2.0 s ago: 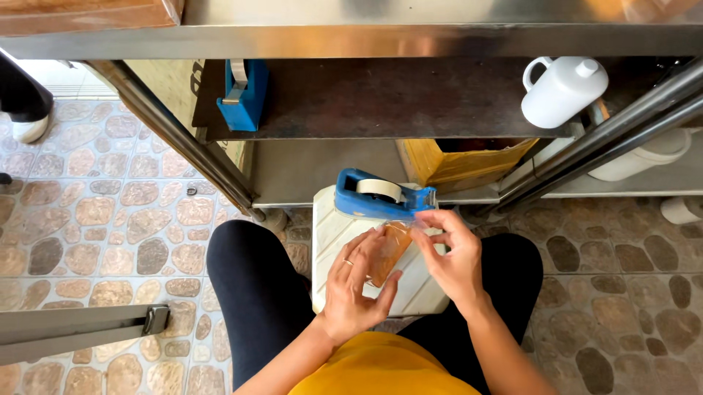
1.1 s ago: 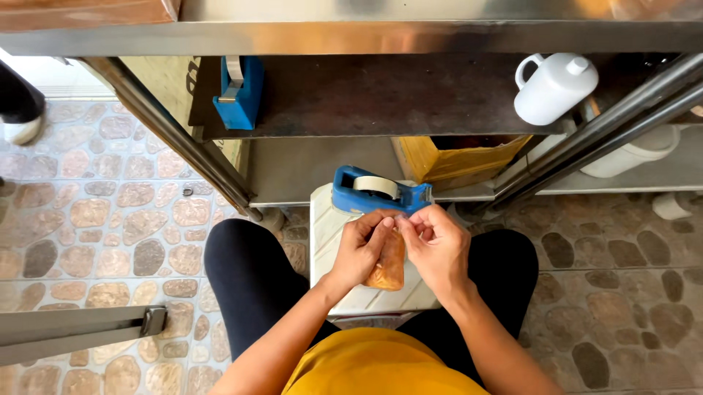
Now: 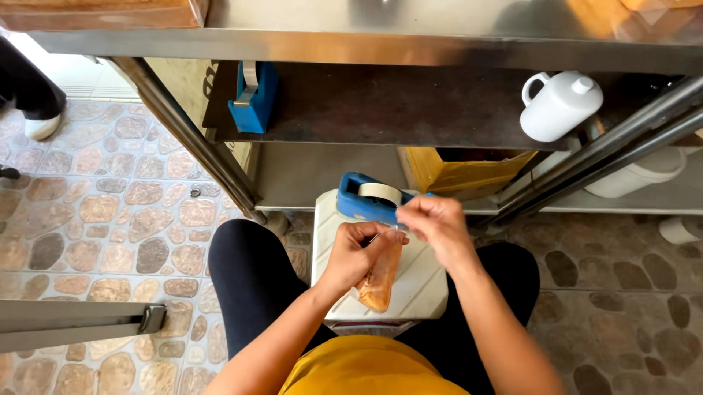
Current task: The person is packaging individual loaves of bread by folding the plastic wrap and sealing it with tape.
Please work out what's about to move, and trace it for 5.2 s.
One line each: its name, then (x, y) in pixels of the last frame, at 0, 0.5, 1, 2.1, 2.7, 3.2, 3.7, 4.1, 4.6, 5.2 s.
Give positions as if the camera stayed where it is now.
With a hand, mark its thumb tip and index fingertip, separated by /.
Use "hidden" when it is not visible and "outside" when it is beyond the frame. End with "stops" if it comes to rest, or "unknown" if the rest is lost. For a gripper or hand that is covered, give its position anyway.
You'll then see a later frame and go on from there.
bread loaf in clear plastic wrap: (380, 273) (372, 281) (370, 282) (374, 282) (368, 282) (367, 257) (375, 253) (368, 257) (370, 264) (371, 265)
strip of clear tape: hidden (415, 197) (440, 210) (388, 239) hidden hidden hidden hidden hidden hidden
strip of clear tape: hidden hidden hidden hidden hidden hidden hidden hidden (409, 197) (434, 210)
left hand: (393, 238)/(401, 240) (382, 243)/(390, 248) (382, 243)/(382, 247) (389, 254)/(390, 247) (385, 249)/(379, 231) (362, 228)/(357, 225) (393, 275)/(385, 256) (392, 283)/(396, 269) (391, 301)/(409, 291) (384, 308)/(411, 292)
right hand: (402, 211)/(406, 214) (431, 193)/(433, 192) (449, 213)/(452, 206) (397, 236)/(397, 233) (392, 216)/(399, 209) (366, 303)/(374, 279) (374, 276)/(383, 266) (377, 292)/(376, 286) (413, 196)/(425, 204) (440, 216)/(442, 209)

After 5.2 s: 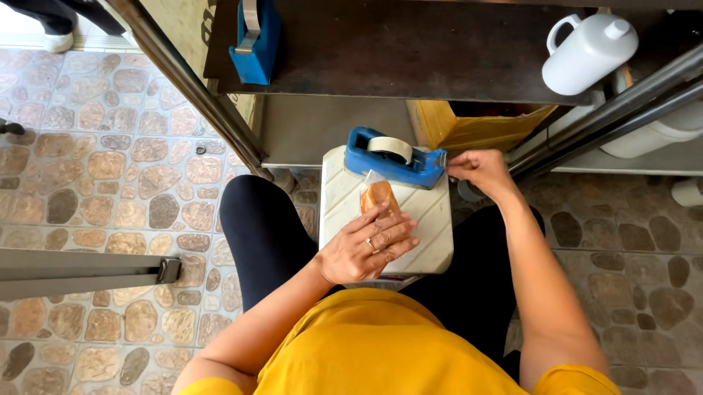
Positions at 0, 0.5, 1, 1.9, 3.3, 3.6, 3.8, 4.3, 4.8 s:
bread loaf in clear plastic wrap: (382, 212) (384, 212) (386, 206) (389, 209) (394, 205) (396, 203) (394, 198) (392, 199) (394, 210)
strip of clear tape: (444, 165) (438, 157) (445, 155) (459, 161) (419, 233) (415, 230) (413, 228) (412, 249) hidden
left hand: (395, 254)/(422, 239) (397, 253)/(420, 238) (402, 251)/(411, 248) (396, 268)/(414, 256) (408, 243)/(411, 246) (409, 245)/(415, 246) (405, 235)/(409, 242) (403, 239)/(413, 231) (400, 244)/(416, 236)
right hand: (450, 171)/(453, 163) (461, 154)/(468, 154) (479, 154)/(481, 152) (477, 158)/(481, 151) (426, 231)/(430, 238) (417, 231)/(427, 240) (417, 235)/(429, 244) (416, 246)/(425, 238) (416, 253)/(419, 239)

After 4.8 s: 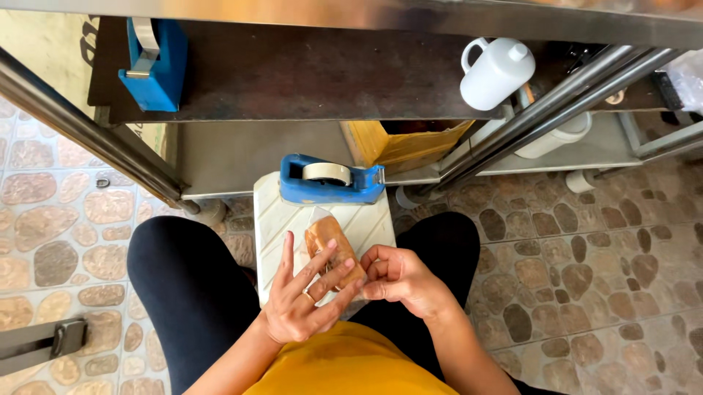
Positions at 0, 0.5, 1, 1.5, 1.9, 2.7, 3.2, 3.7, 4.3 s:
bread loaf in clear plastic wrap: (334, 251) (330, 245) (332, 251) (329, 247) (330, 260) (342, 250) (358, 271) (330, 248) (320, 310)
left hand: (344, 294)/(361, 282) (343, 307)/(352, 277) (331, 291)/(348, 246) (315, 277)/(337, 237) (289, 238)/(316, 224) (360, 258)/(333, 261) (356, 283)/(336, 274) (296, 232)/(319, 231) (277, 206)/(353, 243)
right hand: (363, 292)/(364, 275) (353, 275)/(356, 262) (341, 290)/(344, 283) (344, 296)/(339, 269) (350, 253)/(334, 241) (349, 216)/(349, 218) (360, 248)/(370, 235) (396, 239)/(395, 214) (386, 279)/(292, 270)

